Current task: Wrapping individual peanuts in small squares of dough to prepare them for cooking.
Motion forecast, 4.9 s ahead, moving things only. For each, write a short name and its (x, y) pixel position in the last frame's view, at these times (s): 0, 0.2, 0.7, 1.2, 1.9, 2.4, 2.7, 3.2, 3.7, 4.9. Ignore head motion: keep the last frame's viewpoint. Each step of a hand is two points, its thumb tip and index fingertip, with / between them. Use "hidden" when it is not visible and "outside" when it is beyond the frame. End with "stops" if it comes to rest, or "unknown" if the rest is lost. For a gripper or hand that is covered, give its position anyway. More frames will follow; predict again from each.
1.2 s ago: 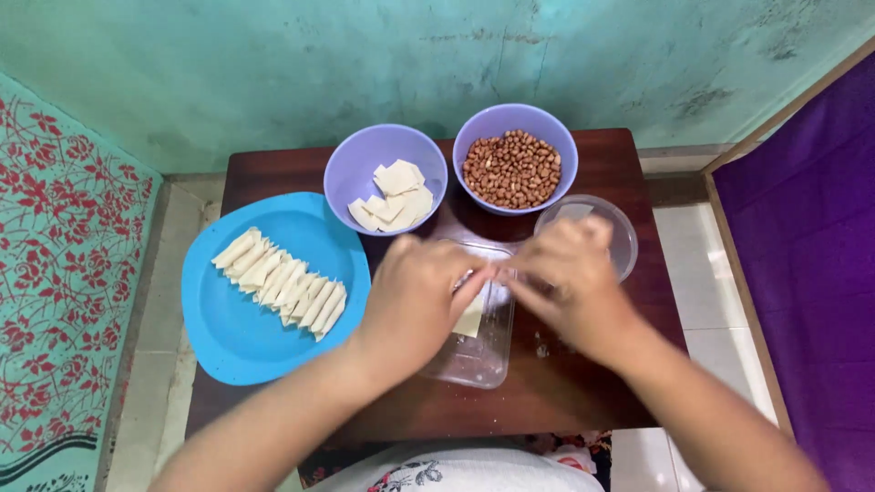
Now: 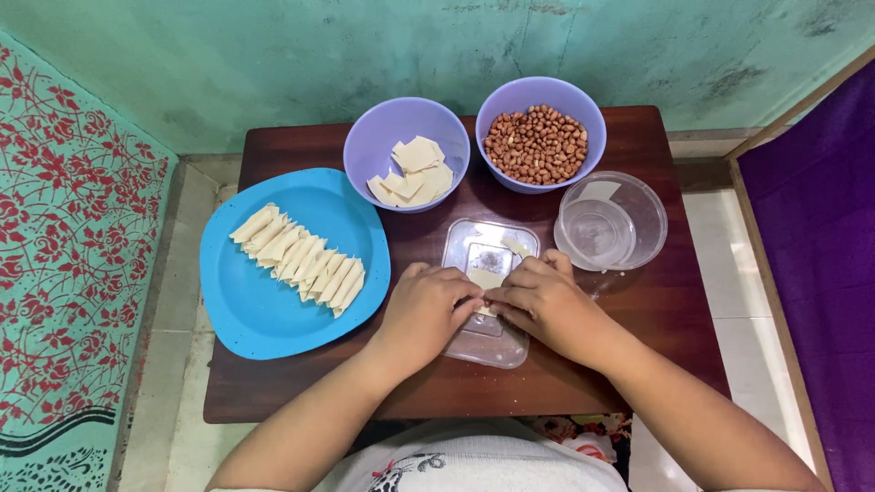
left hand: (479, 303)/(482, 301) (468, 312)/(474, 300) (481, 319)/(487, 286) (484, 325)/(487, 290) (477, 309)/(481, 283) (480, 312)/(477, 299) (480, 312)/(476, 302) (481, 311)/(476, 300) (478, 305)/(473, 307) (480, 305)/(473, 299)

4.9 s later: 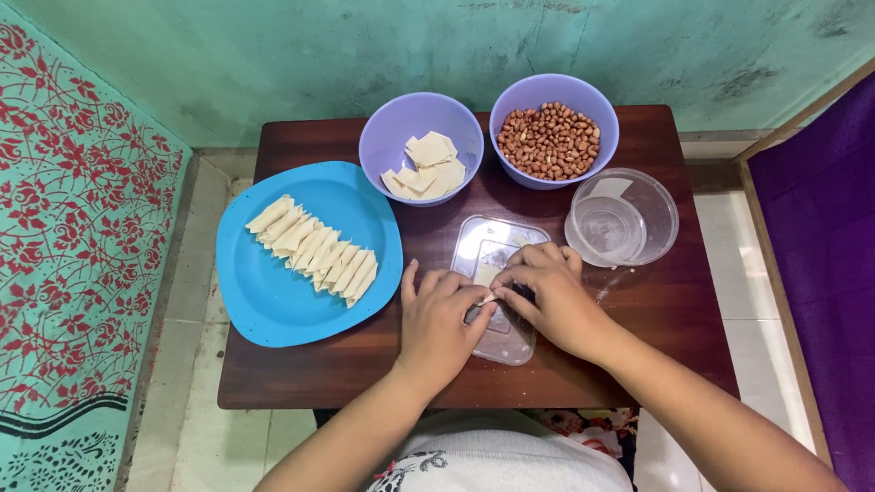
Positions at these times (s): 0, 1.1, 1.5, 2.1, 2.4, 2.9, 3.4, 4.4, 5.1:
left hand: (493, 304)/(485, 298) (491, 302)/(484, 299) (490, 304)/(483, 300) (487, 303)/(483, 297) (485, 302)/(481, 296) (486, 298)/(482, 291) (485, 290)/(481, 280) (485, 286)/(478, 278) (480, 283)/(477, 267)
right hand: (499, 294)/(500, 291) (501, 302)/(504, 293) (499, 302)/(502, 291) (497, 300)/(501, 292) (498, 301)/(501, 293) (498, 297)/(501, 290) (496, 290)/(497, 283) (497, 282)/(493, 268) (498, 289)/(494, 271)

